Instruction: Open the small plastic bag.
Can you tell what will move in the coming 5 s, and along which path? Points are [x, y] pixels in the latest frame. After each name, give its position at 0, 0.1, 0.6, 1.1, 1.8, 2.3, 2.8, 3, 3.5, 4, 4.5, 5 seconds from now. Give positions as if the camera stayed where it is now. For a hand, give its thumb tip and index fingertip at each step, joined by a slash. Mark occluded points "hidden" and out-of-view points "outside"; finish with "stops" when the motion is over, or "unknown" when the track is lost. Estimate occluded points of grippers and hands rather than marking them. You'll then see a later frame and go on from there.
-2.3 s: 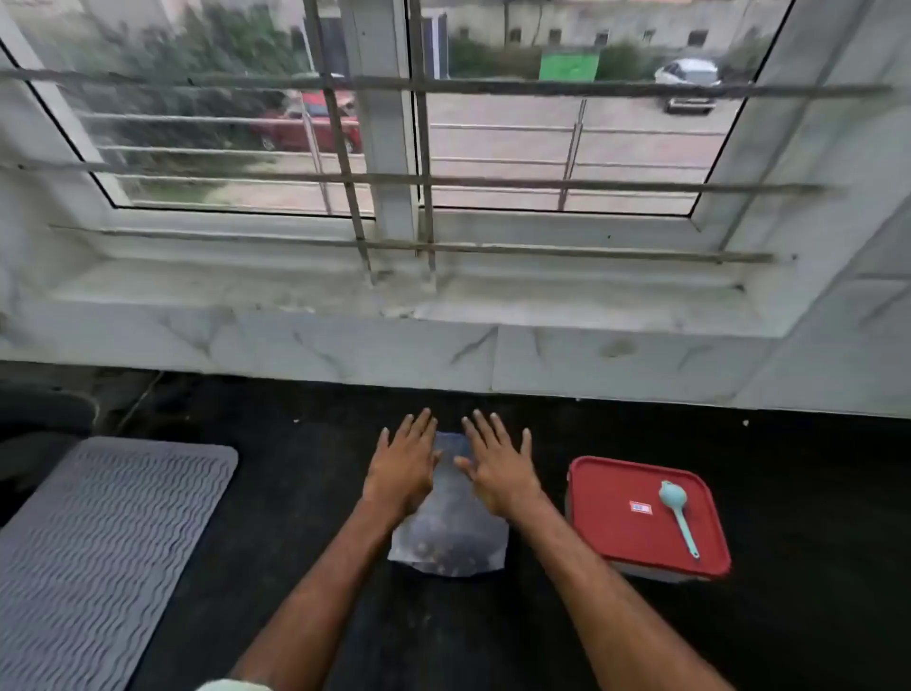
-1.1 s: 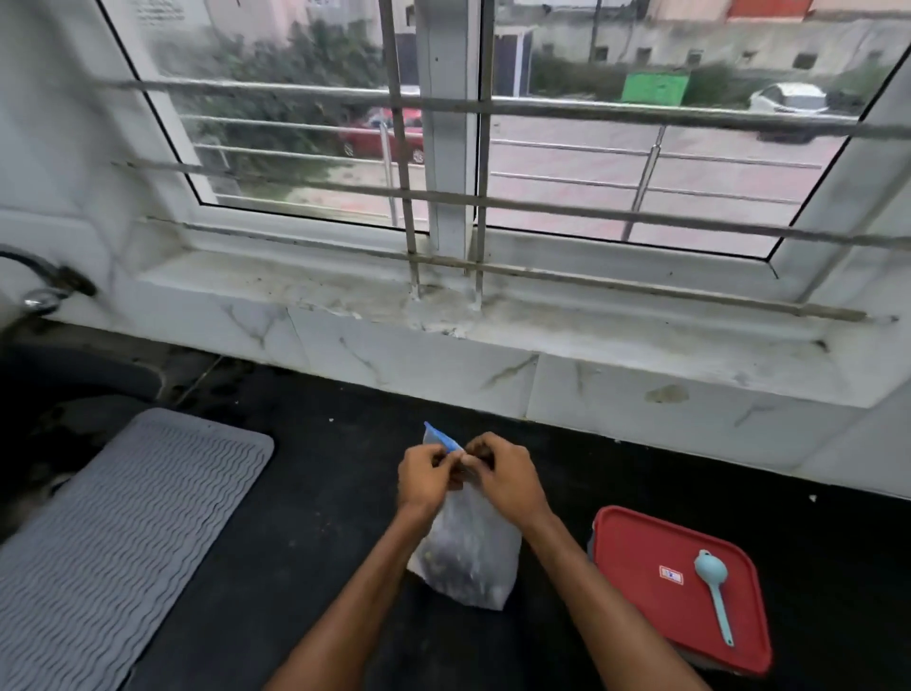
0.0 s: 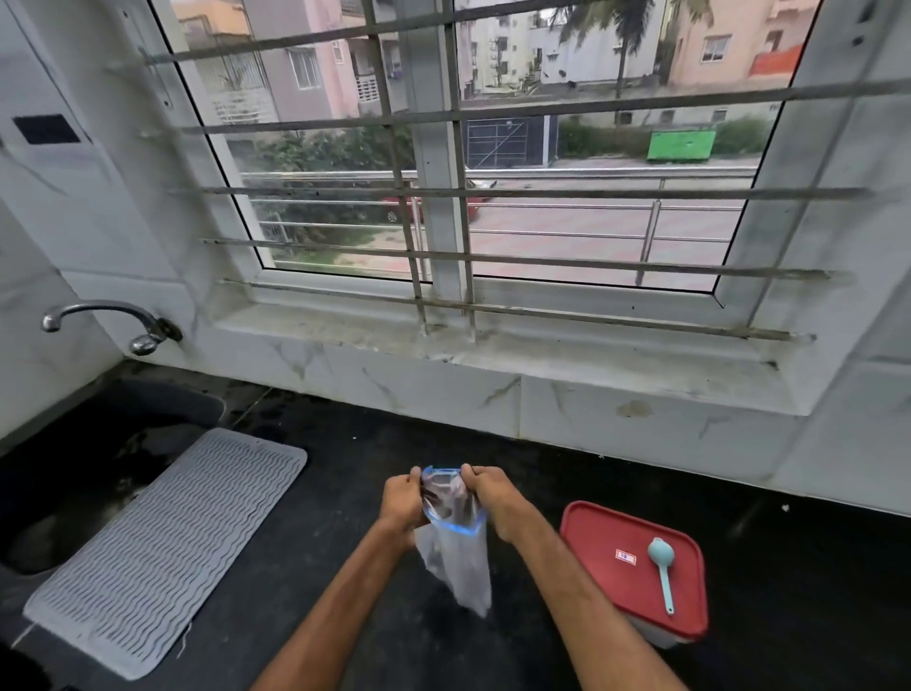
clear zip bag with blue seal: [455, 541] [459, 529] [435, 557] [437, 556] [448, 589] [430, 608] [447, 612] [433, 566] [447, 580] [430, 600] [431, 584] [437, 582]
left hand: [416, 473]/[437, 485] [417, 473]/[434, 483] [409, 487]/[412, 517] [408, 501]/[418, 521] [448, 544]/[444, 522] [421, 552]/[441, 565] [444, 562]/[442, 579] [424, 554]/[432, 571] [446, 559]/[428, 575] [417, 542]/[437, 557] [420, 539]/[433, 544] [442, 558]/[435, 555]
right hand: [461, 471]/[449, 487] [455, 468]/[444, 479] [439, 496]/[450, 481] [464, 507]/[447, 504] [481, 526]/[470, 517] [437, 567]/[436, 548] [471, 542]/[471, 540] [439, 593]/[442, 560] [474, 561]/[456, 545] [434, 556]/[437, 557] [440, 559]/[444, 556] [464, 554]/[462, 561]

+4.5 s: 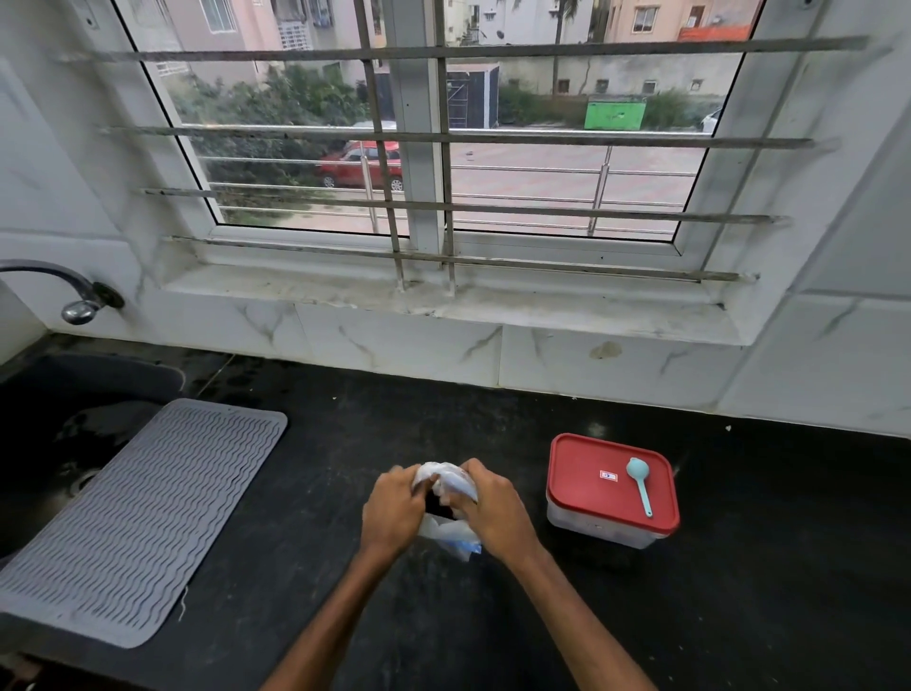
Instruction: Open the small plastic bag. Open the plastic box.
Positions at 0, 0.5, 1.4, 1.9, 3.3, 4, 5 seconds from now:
clear zip bag with blue seal: [446, 510] [450, 507] [435, 501] [437, 485] [427, 483] stops
light blue spoon: [641, 482] [641, 482] [641, 482] [641, 482] [641, 482] hidden [684, 496]
left hand: [427, 475]/[438, 479] [451, 488]/[443, 487] [405, 476]/[409, 479] [432, 461]/[419, 454] [410, 475]/[406, 458] [547, 491]/[560, 448] [583, 536]/[574, 488]
right hand: [449, 489]/[452, 486] [469, 485]/[467, 491] [459, 518]/[472, 518] [444, 499]/[451, 494] [452, 473]/[448, 470] [628, 470]/[637, 444] [679, 502]/[684, 491]

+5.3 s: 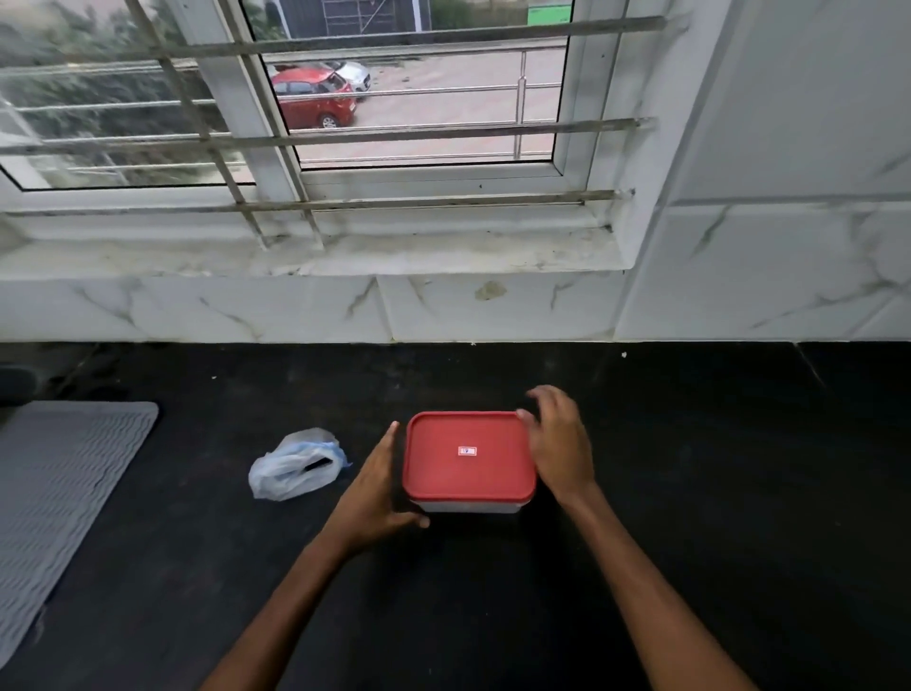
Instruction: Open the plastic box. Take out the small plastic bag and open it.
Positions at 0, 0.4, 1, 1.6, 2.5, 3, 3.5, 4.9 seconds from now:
red plastic lid: [470, 456] [467, 458] [461, 453] [510, 383] stops
clear plastic box: [470, 504] [469, 499] [443, 492] [460, 471] stops
small clear plastic pouch: hidden hidden hidden [471, 471] [471, 471] [452, 459] [406, 434] [329, 478]
left hand: [431, 527]/[395, 422] [439, 497]/[403, 420] [434, 516]/[414, 424] [425, 534]/[415, 422] [431, 459]/[401, 414] [416, 456]/[387, 413] [381, 447]/[377, 449] [314, 470]/[323, 471]
right hand: [519, 414]/[532, 394] [394, 504]/[431, 433] [402, 455]/[419, 446] [539, 337]/[533, 354] [555, 394]/[573, 395] [456, 439]/[455, 440] [431, 425]/[427, 423] [319, 473]/[324, 473]

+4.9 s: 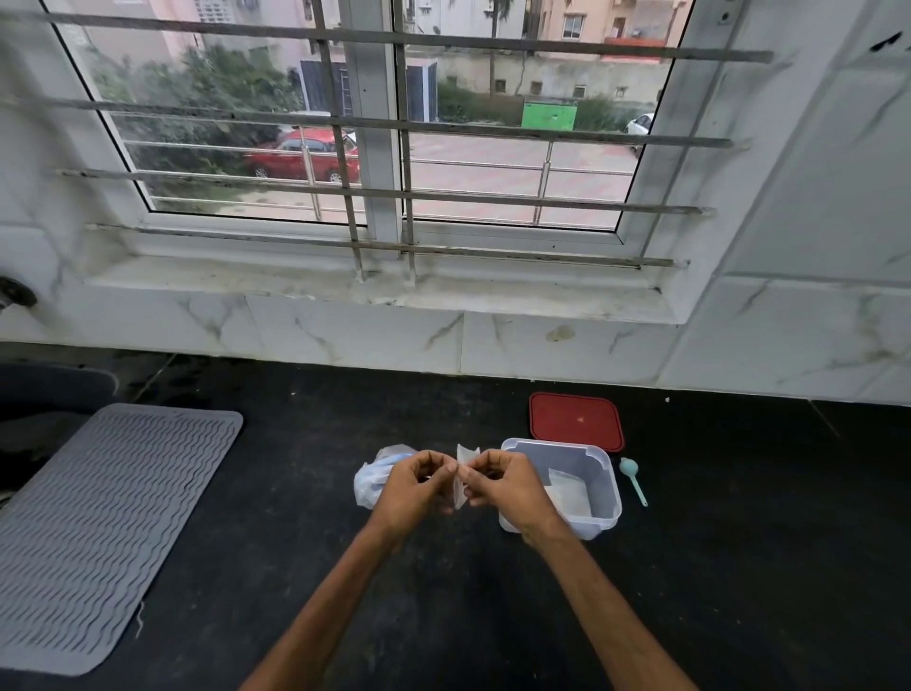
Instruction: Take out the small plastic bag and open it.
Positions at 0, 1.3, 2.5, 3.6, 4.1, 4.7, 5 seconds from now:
clear zip bag with blue seal: [379, 477] [379, 477] [379, 477] [379, 477] [379, 477] [379, 477] [404, 472]
light blue spoon: [633, 479] [633, 479] [633, 479] [633, 479] [636, 468] [644, 436] [537, 417]
small clear plastic pouch: [464, 476] [466, 491] [471, 506] [509, 544] stops
left hand: [455, 467]/[457, 470] [495, 523]/[468, 458] [479, 501]/[476, 480] [539, 568]/[493, 502] [515, 490]/[491, 451] [432, 504]/[415, 474] [398, 484]/[379, 447]
right hand: [459, 470]/[460, 471] [477, 479]/[476, 467] [470, 510]/[464, 496] [541, 527]/[525, 511] [637, 469]/[650, 466] [646, 441]/[647, 431] [545, 419]/[535, 407]

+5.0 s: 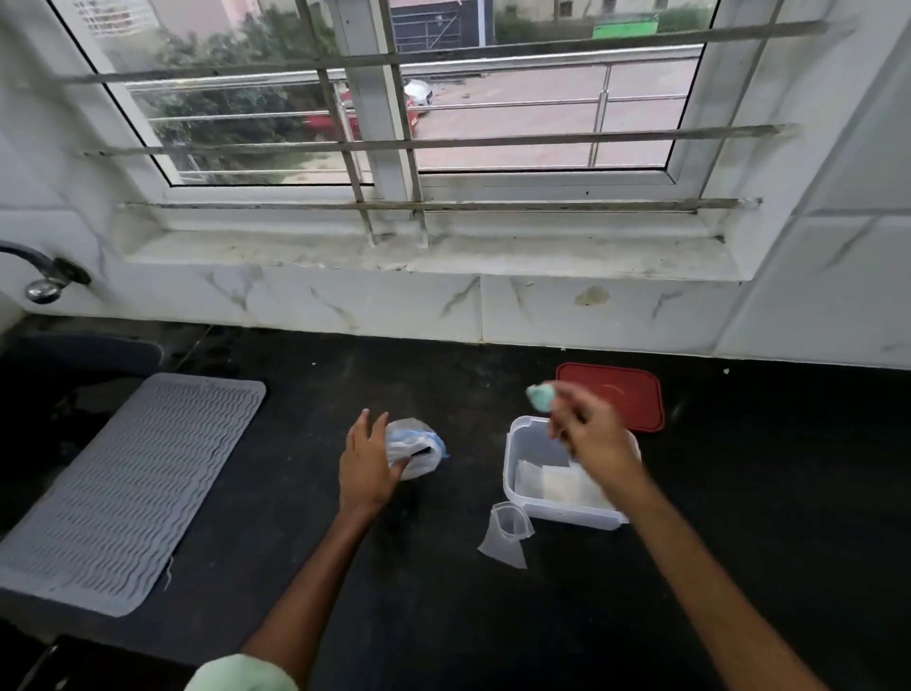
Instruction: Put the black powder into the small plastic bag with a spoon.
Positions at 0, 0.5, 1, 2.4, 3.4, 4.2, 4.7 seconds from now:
clear zip bag with blue seal: [413, 449] [410, 478] [422, 483] [422, 489] [408, 495] stops
light blue spoon: [545, 399] [413, 467] [431, 474] [474, 478] [522, 516] [517, 505] [520, 534]
left hand: [403, 463]/[385, 424] [402, 459]/[388, 467] [403, 466]/[396, 464] [419, 493]/[403, 465] [526, 545]/[513, 514] [530, 560]/[493, 499] [509, 561]/[481, 500]
right hand: [552, 402]/[542, 387] [420, 460]/[421, 454] [449, 470]/[445, 472] [487, 479]/[479, 483] [536, 510]/[532, 518] [530, 499]/[526, 504] [524, 543]/[518, 529]

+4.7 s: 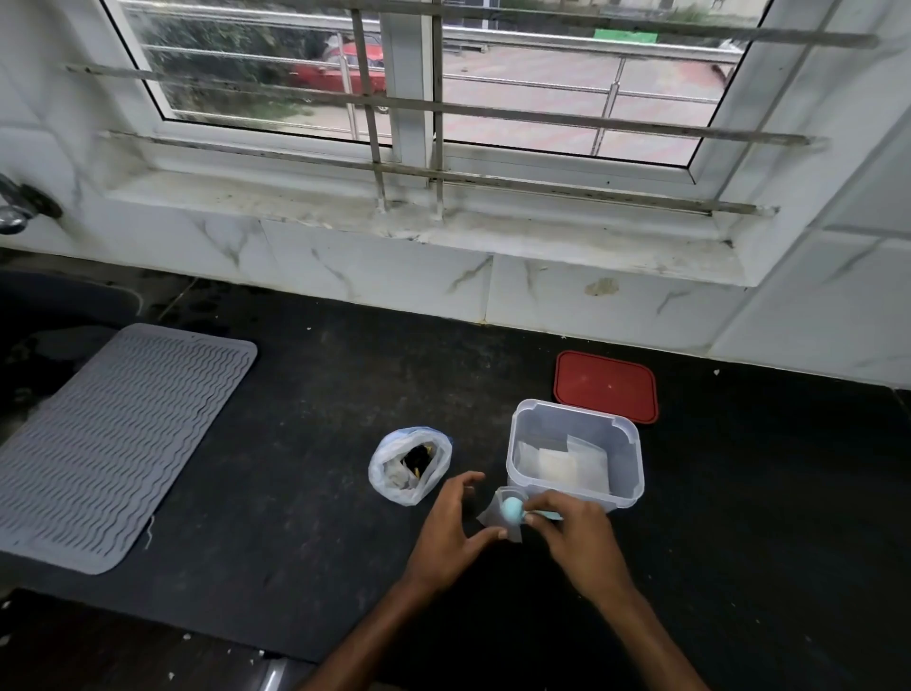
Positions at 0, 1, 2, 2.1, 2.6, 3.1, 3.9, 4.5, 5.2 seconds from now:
light blue spoon: [521, 510] [427, 460] [421, 468] [420, 460] [484, 467] [534, 499] [530, 498] [414, 448] [425, 448]
small clear plastic pouch: [503, 516] [503, 503] [503, 503] [503, 503] [503, 503] [527, 514] [515, 509] stops
left hand: [508, 535]/[483, 476] [402, 471]/[378, 465] [396, 471]/[389, 442] [392, 468]/[384, 439] [428, 460]/[414, 433] [546, 520]/[528, 497] [539, 526]/[516, 485] [394, 446]/[402, 421] [392, 424]/[391, 441]
right hand: [525, 518]/[519, 506] [435, 458]/[432, 462] [431, 475]/[423, 475] [431, 468]/[424, 467] [502, 474]/[493, 470] [550, 500]/[541, 495] [541, 512]/[535, 489] [420, 458]/[414, 441] [434, 453]/[428, 456]

